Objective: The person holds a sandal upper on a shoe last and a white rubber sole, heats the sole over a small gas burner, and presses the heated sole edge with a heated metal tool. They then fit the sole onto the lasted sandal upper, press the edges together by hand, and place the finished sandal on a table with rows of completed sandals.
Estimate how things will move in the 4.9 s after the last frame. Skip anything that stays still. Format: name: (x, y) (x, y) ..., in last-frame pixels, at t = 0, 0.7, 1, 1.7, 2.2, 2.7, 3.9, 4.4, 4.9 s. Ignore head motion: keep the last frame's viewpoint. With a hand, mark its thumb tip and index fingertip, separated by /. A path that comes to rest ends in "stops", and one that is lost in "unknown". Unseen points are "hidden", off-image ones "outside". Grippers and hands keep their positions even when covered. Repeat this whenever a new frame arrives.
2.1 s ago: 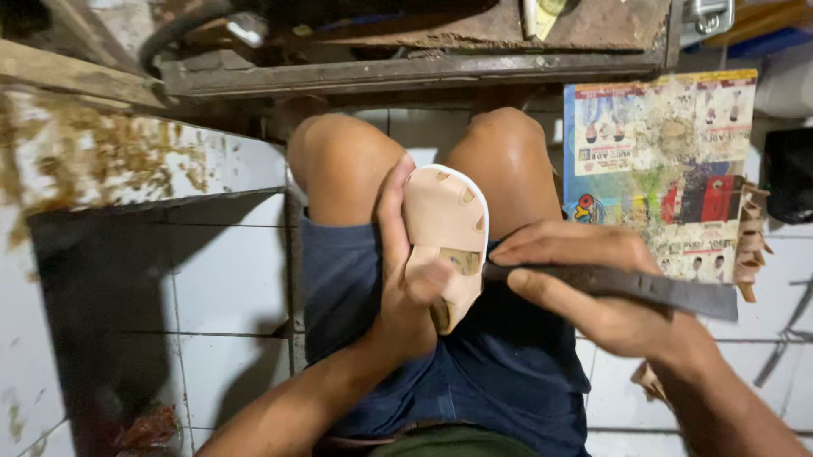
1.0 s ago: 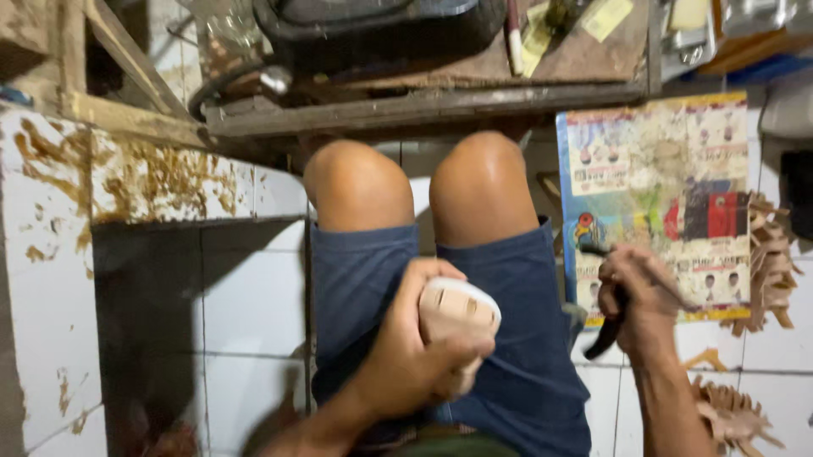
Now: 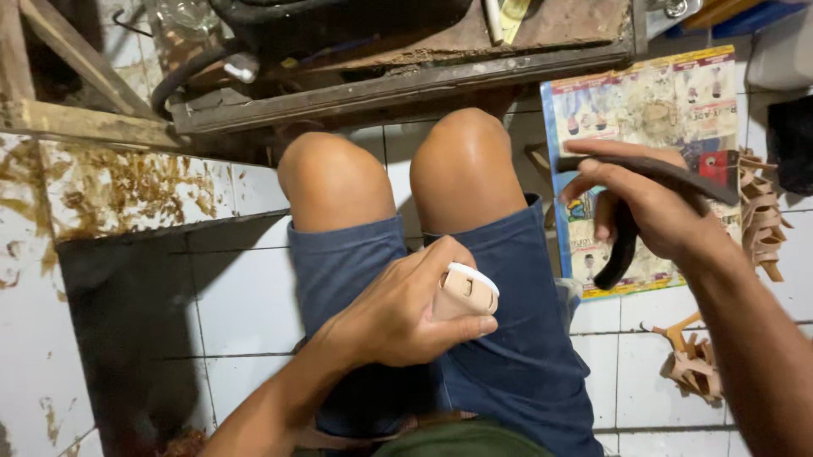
pink sandal with white sole on a last: (465, 294) (526, 287) (556, 261) (640, 161) (643, 154) (711, 86) (502, 350) (158, 412) outside
dark metal cobbler's hammer: (635, 182) (608, 225) (628, 234) (628, 234) (628, 234) hidden hidden hidden hidden
left hand: (488, 325)/(472, 275) (573, 290)/(499, 220) (592, 273)/(531, 188) (512, 254)/(519, 221) (510, 248)/(518, 219) (525, 215)/(536, 189) (444, 403)/(529, 311) outside/(110, 419) outside
right hand: (590, 171)/(566, 149) (600, 237)/(602, 209) (543, 314)/(596, 259) (657, 160)/(711, 141) (645, 147)/(650, 147) (732, 137)/(713, 106) (548, 366)/(488, 296) (388, 199)/(357, 179) unknown

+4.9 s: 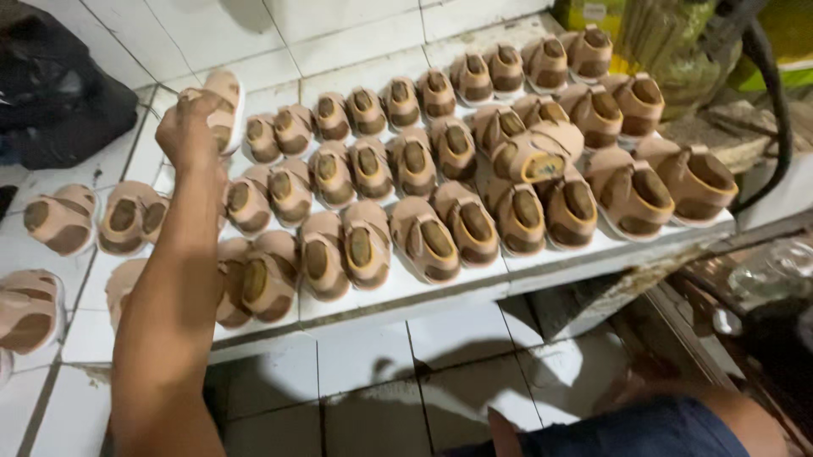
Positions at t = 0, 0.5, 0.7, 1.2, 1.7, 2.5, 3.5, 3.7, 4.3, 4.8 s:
pink sandal with white sole on a last: (213, 112) (239, 149) (239, 149) hidden hidden hidden hidden hidden hidden hidden
pink sandal upper on a wooden last: (536, 152) (536, 152) (536, 152) (736, 402) outside outside outside outside outside outside
white rubber sole: hidden hidden hidden hidden hidden (640, 376) outside outside outside outside
left hand: (209, 82)/(210, 81) (347, 101)/(322, 57) (514, 183)/(508, 131) (800, 414)/(793, 316) (636, 384)/(623, 373) (645, 363)/(658, 378) outside outside outside outside

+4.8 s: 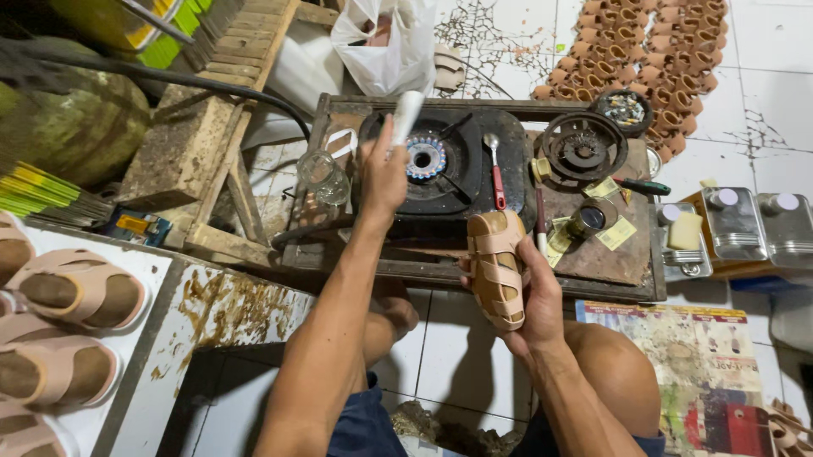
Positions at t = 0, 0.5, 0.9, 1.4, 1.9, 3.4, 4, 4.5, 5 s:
pink sandal upper on a wooden last: (497, 268) (467, 191) (407, 110) (410, 118) (391, 102) (640, 219) (587, 271) (491, 392) outside
white rubber sole: (405, 119) (388, 156) (362, 280) (368, 390) (351, 383) (349, 361) (343, 383) (298, 435) (426, 439)
left hand: (408, 135)/(391, 100) (398, 166)/(350, 117) (356, 284)/(347, 255) (361, 393)/(351, 358) (350, 386)/(328, 350) (580, 184)/(587, 129) (338, 396)/(312, 355) (267, 390)/(288, 368) (383, 392)/(420, 346)
right hand: (526, 239)/(488, 225) (470, 172)/(465, 178) (397, 113)/(410, 94) (404, 120)/(421, 108) (382, 109)/(400, 97) (691, 204)/(637, 183) (631, 250)/(570, 227) (520, 359)/(467, 347) outside/(517, 405)

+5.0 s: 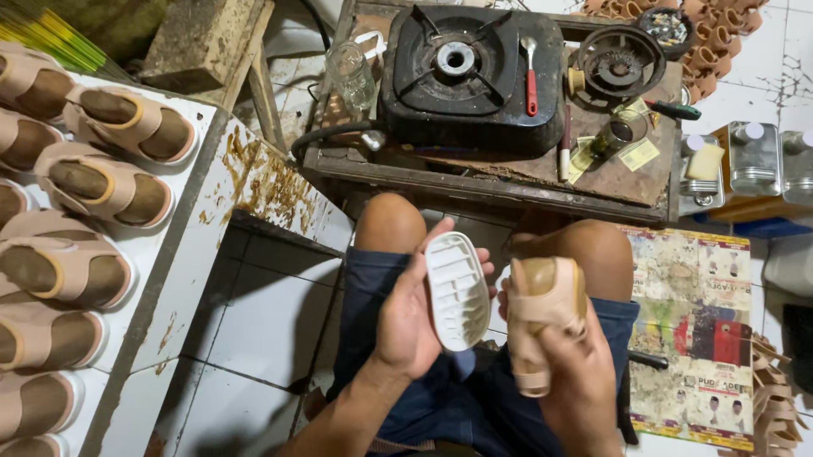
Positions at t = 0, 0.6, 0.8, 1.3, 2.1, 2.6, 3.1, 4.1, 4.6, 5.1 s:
pink sandal upper on a wooden last: (544, 320) (499, 304) (499, 301) (500, 336) (488, 360) (482, 368) (486, 367) (504, 415) outside outside
white rubber sole: (456, 291) (472, 274) (469, 273) (481, 286) (471, 313) (465, 320) (465, 320) (507, 354) (537, 429) (510, 401)
left hand: (417, 253)/(451, 221) (450, 276)/(474, 241) (452, 272)/(475, 241) (450, 303)/(480, 268) (435, 334)/(468, 295) (429, 348)/(461, 310) (429, 346)/(462, 311) (469, 367)/(499, 347) outside/(540, 406) (475, 406)/(502, 404)
right hand: (547, 329)/(538, 277) (475, 336)/(529, 277) (476, 329)/(526, 274) (464, 360)/(532, 309) (449, 385)/(516, 332) (445, 396)/(506, 338) (450, 396)/(513, 336) (519, 417)/(512, 399) outside/(592, 416) outside/(542, 412)

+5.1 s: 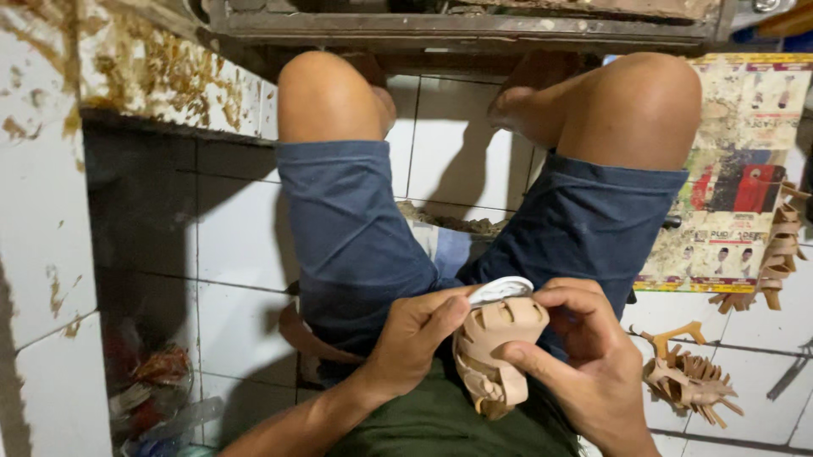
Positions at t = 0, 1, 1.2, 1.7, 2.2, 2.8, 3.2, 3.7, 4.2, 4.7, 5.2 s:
pink sandal upper on a wooden last: (498, 349) (484, 332) (461, 293) (454, 241) (462, 192) (475, 193) (479, 189) (559, 77) (547, 89) (504, 178) (462, 244)
white rubber sole: (499, 291) (518, 280) (495, 263) (487, 205) (492, 167) (513, 169) (515, 169) (554, 119) (528, 115) (519, 242) (514, 219)
left hand: (460, 300)/(492, 291) (478, 322)/(485, 271) (463, 278)/(465, 221) (443, 209)/(456, 148) (490, 211)/(450, 113) (509, 217)/(440, 114) (509, 212)/(449, 106) (541, 157)/(561, 12) (549, 134)/(558, 42) (543, 262)/(540, 190) (460, 222)/(479, 148)
right hand: (512, 348)/(537, 298) (508, 350)/(502, 273) (478, 358)/(478, 269) (490, 317)/(471, 245) (497, 269)/(529, 199) (534, 243)/(555, 172) (524, 279)/(568, 194) (537, 181)/(649, 107) (555, 133)/(597, 92) (566, 208)/(527, 169) (510, 305)/(554, 204)

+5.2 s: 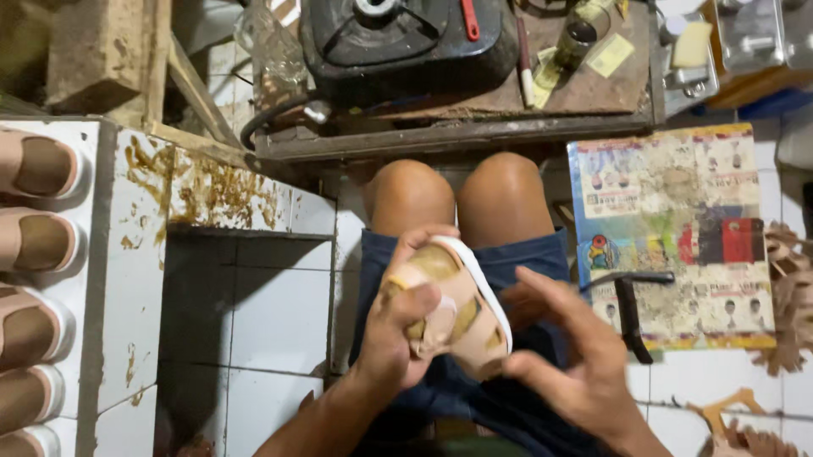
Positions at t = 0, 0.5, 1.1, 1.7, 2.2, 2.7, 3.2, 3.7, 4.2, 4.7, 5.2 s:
dark metal cobbler's hammer: (625, 293) (625, 293) (625, 293) (625, 293) (639, 309) (634, 293) (605, 287) (613, 334) (613, 359) (598, 362) (615, 357)
pink sandal upper on a wooden last: (442, 308) (462, 342) (501, 320) (511, 317) (459, 289) (464, 293) (467, 300) (467, 293) (466, 289) (461, 287) (466, 391)
white rubber sole: (480, 286) (481, 304) (500, 280) (513, 270) (490, 274) (493, 280) (498, 291) (499, 284) (497, 281) (493, 277) (519, 394)
left hand: (434, 291)/(451, 234) (484, 368)/(476, 292) (520, 340)/(496, 261) (509, 318)/(506, 249) (441, 259)/(459, 226) (450, 274)/(469, 236) (472, 286)/(485, 254) (449, 268)/(479, 240) (441, 257)/(469, 232) (423, 245)/(449, 227) (477, 373)/(505, 352)
right hand: (495, 361)/(517, 272) (508, 331)/(501, 291) (502, 391)/(530, 274) (572, 302)/(575, 261) (614, 290)/(622, 271) (635, 279)/(565, 252) (539, 297)/(518, 280) (553, 335)/(528, 318) (559, 357)/(535, 336) (558, 356)/(530, 328) (603, 343)/(548, 334)

